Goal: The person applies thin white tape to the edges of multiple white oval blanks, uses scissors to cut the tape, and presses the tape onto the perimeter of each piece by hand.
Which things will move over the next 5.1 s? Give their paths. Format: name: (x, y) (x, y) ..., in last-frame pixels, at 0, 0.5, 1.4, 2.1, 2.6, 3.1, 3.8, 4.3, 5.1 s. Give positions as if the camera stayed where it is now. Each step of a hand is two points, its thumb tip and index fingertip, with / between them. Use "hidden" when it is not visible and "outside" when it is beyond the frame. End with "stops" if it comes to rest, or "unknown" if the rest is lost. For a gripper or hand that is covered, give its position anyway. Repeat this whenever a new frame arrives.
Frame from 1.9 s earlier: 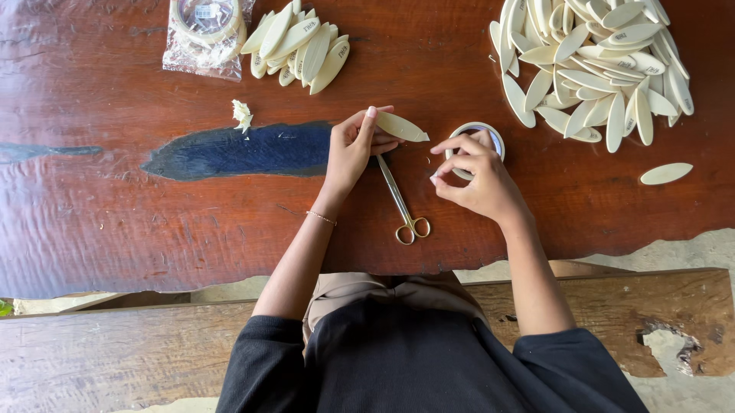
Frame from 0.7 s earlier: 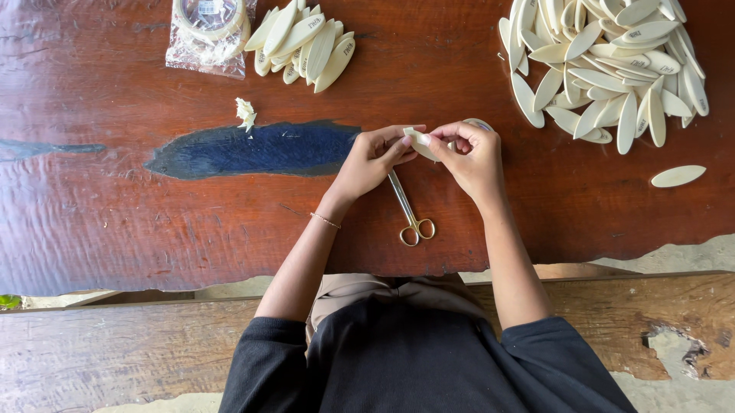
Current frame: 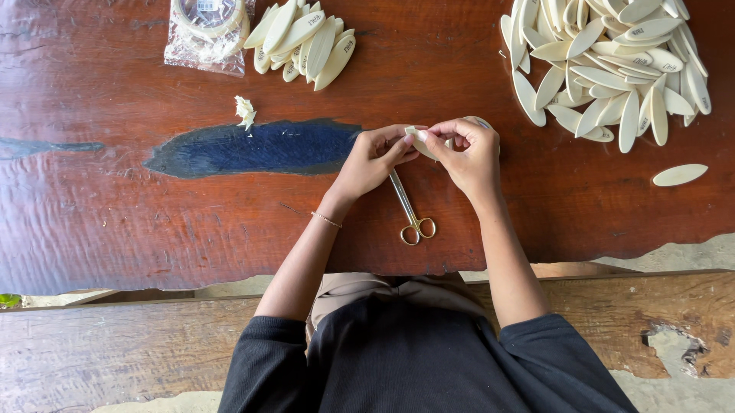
white oval blank: (424, 143) (423, 144) (423, 144) (411, 137) (410, 135) (411, 136) (409, 138) (410, 133) (403, 132)
roll of thin white tape: (470, 142) (469, 144) (471, 145) (463, 157) (463, 155) (464, 156) (461, 155) (460, 161) (453, 161)
left hand: (416, 136)/(427, 129) (420, 137)/(428, 130) (416, 137)/(425, 131) (407, 130)/(415, 125) (407, 129)/(415, 124) (404, 129)/(411, 123) (409, 131)/(411, 128) (408, 127)/(410, 122) (413, 137)/(408, 121)
right hand: (424, 136)/(429, 134) (421, 137)/(428, 135) (422, 137)/(428, 136) (416, 133)/(418, 128) stops

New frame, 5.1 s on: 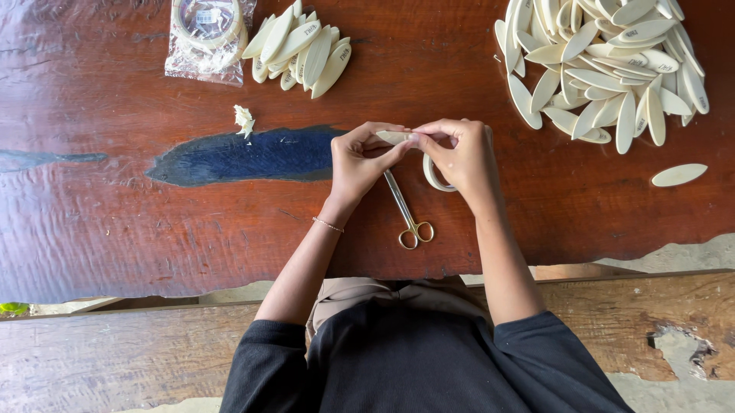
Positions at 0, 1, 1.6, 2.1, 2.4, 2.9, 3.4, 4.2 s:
white oval blank: (399, 138) (384, 128) (391, 128) (386, 124) (386, 127) (383, 127) (385, 126) (401, 134)
roll of thin white tape: (448, 165) (447, 132) (516, 126) (496, 135) (482, 140) stops
left hand: (408, 143)/(403, 127) (385, 125)/(379, 117) (394, 123)/(386, 114) (388, 121)/(379, 111) (388, 123)/(381, 113) (390, 121)/(383, 112) (391, 122)/(384, 114) (401, 141)/(403, 124)
right hand: (414, 135)/(410, 130) (427, 142)/(432, 129) (497, 141)/(527, 154) (473, 160)/(488, 159) (416, 144)/(424, 113) (412, 125)/(419, 131) (412, 123)/(419, 131) (417, 130)/(418, 127)

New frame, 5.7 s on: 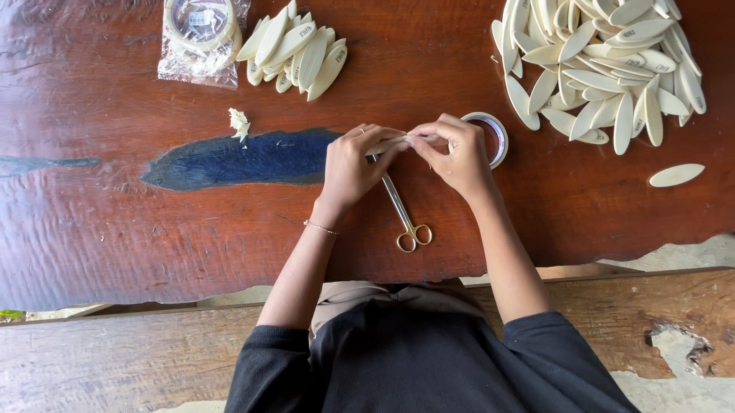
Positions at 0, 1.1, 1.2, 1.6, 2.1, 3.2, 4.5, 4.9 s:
white oval blank: (397, 141) (377, 145) (376, 145) (376, 147) (376, 147) (373, 143) (390, 144) (385, 151)
gold-handled scissors: (401, 211) (401, 206) (406, 207) (426, 218) (427, 208) (407, 192) (404, 116) (397, 122)
left hand: (402, 143)/(403, 136) (386, 139)/(384, 135) (384, 139)/(385, 136) (381, 141)/(383, 137) (383, 140)/(384, 136) (378, 137)/(382, 133) (392, 138)/(387, 126) (383, 130)/(377, 128)
right hand: (413, 138)/(409, 133) (414, 241)/(414, 228) (424, 242)/(421, 217) (446, 259)/(451, 243) (430, 248)/(427, 240) (405, 222)/(403, 229) (394, 162)/(398, 158) (391, 168)/(394, 168)

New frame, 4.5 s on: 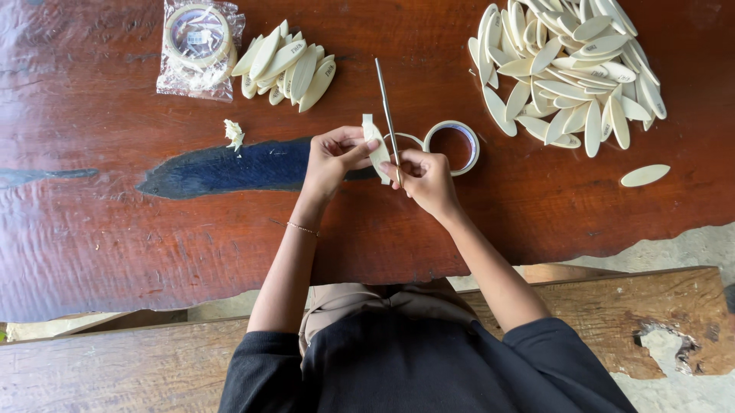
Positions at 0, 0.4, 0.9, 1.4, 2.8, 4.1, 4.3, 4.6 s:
white oval blank: (377, 150) (372, 157) (378, 154) (366, 154) (365, 140) (371, 147) stops
gold-handled scissors: (389, 124) (383, 131) (393, 127) (389, 131) (407, 125) stops
left hand: (378, 144)/(374, 134) (370, 137)/(365, 136) (377, 140)/(384, 123) (372, 144)/(359, 146) (374, 144)/(365, 142) (362, 136)/(357, 138) (356, 126)/(357, 128) (352, 126)/(354, 129)

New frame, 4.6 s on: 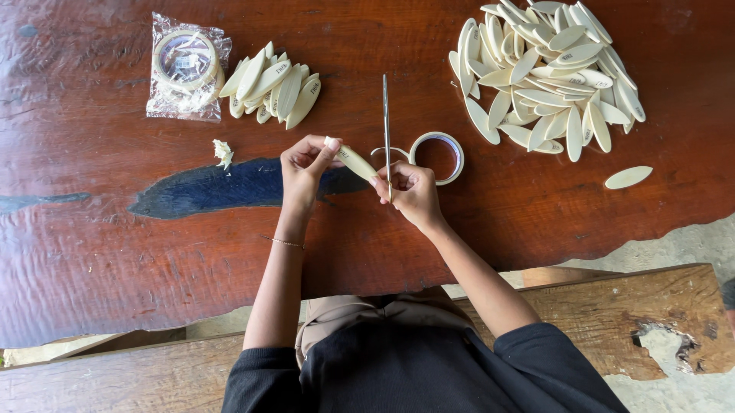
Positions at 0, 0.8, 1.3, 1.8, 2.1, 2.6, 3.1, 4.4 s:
white oval blank: (355, 162) (353, 161) (356, 157) (356, 155) (355, 158) (352, 157) (346, 141) (328, 130)
gold-handled scissors: (387, 139) (387, 140) (387, 140) (392, 138) (387, 141) (389, 138) (394, 136) (377, 191)
left hand: (337, 141)/(339, 143) (309, 142)/(360, 146) (372, 163)/(370, 157) (376, 170)/(372, 154) (374, 170)/(371, 157) (371, 170)/(364, 157) (373, 162)/(367, 159) (349, 144)/(347, 141)
right hand: (370, 180)/(374, 180) (371, 179)/(375, 180) (373, 180)/(377, 181) (370, 179)/(374, 179) (371, 181)/(373, 181) (371, 179)/(373, 178) (373, 173)/(376, 171) (373, 234)/(385, 234)

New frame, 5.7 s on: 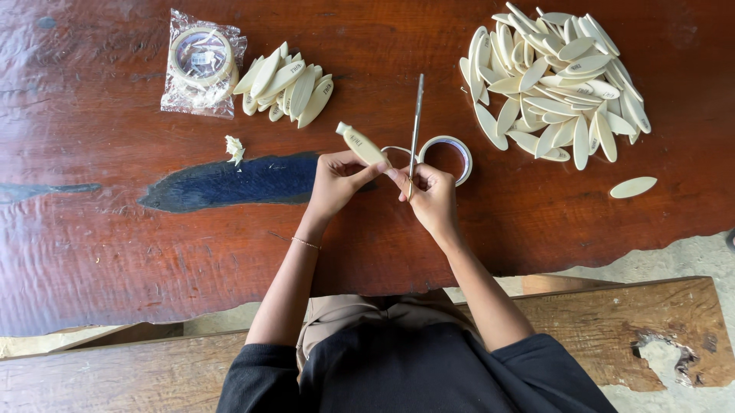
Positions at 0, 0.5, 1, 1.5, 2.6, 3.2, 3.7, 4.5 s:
white oval blank: (365, 148) (366, 162) (372, 174) (369, 174) (369, 176) (373, 179) (373, 187) (375, 189)
gold-handled scissors: (415, 139) (397, 179) (397, 186) (411, 178) (419, 181) (419, 198) (426, 204) (404, 197)
left hand: (385, 166)/(380, 162) (368, 146)/(372, 146) (382, 160)/(385, 163) (378, 161)/(382, 162) (380, 171)/(382, 174) (385, 181)/(385, 184) (384, 191)/(385, 192) (388, 180)/(389, 172)
right hand: (391, 172)/(394, 179) (388, 220)/(399, 219) (391, 232)/(404, 230) (397, 222)/(410, 227) (407, 231)/(425, 233) (425, 247)/(436, 239) (439, 251)/(454, 242) (395, 241)/(409, 238)

